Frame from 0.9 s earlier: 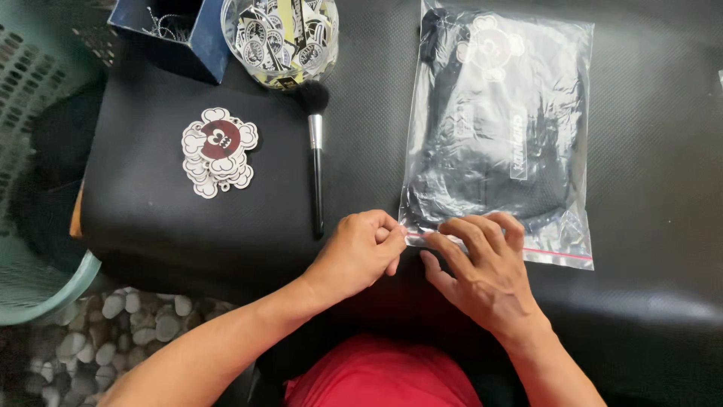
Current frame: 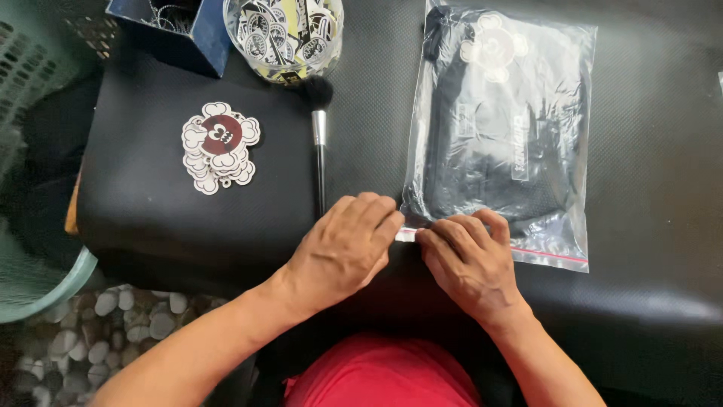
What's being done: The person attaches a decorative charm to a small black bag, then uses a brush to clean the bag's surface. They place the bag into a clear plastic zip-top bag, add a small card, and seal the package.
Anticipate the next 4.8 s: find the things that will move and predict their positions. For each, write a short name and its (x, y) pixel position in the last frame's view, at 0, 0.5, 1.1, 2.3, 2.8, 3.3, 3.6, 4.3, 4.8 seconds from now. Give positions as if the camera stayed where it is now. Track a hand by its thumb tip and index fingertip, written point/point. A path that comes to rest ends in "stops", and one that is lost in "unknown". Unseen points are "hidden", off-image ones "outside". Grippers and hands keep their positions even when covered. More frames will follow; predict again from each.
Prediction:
left hand: (382, 231)/(399, 216) (401, 223)/(400, 232) (405, 222)/(406, 232) (423, 226)/(420, 230) (425, 228)/(418, 230) (423, 228)/(421, 230) (423, 228)/(420, 230) (427, 224)/(426, 225) (428, 224)/(425, 229)
right hand: (423, 235)/(423, 235) (430, 235)/(423, 233) (430, 232)/(428, 235) (447, 228)/(441, 233) stops

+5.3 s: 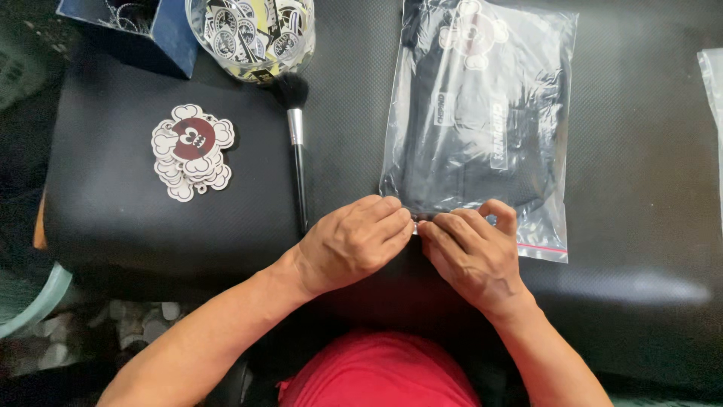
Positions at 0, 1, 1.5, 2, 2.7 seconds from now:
right hand: (430, 229)/(426, 229) (446, 225)/(447, 230) stops

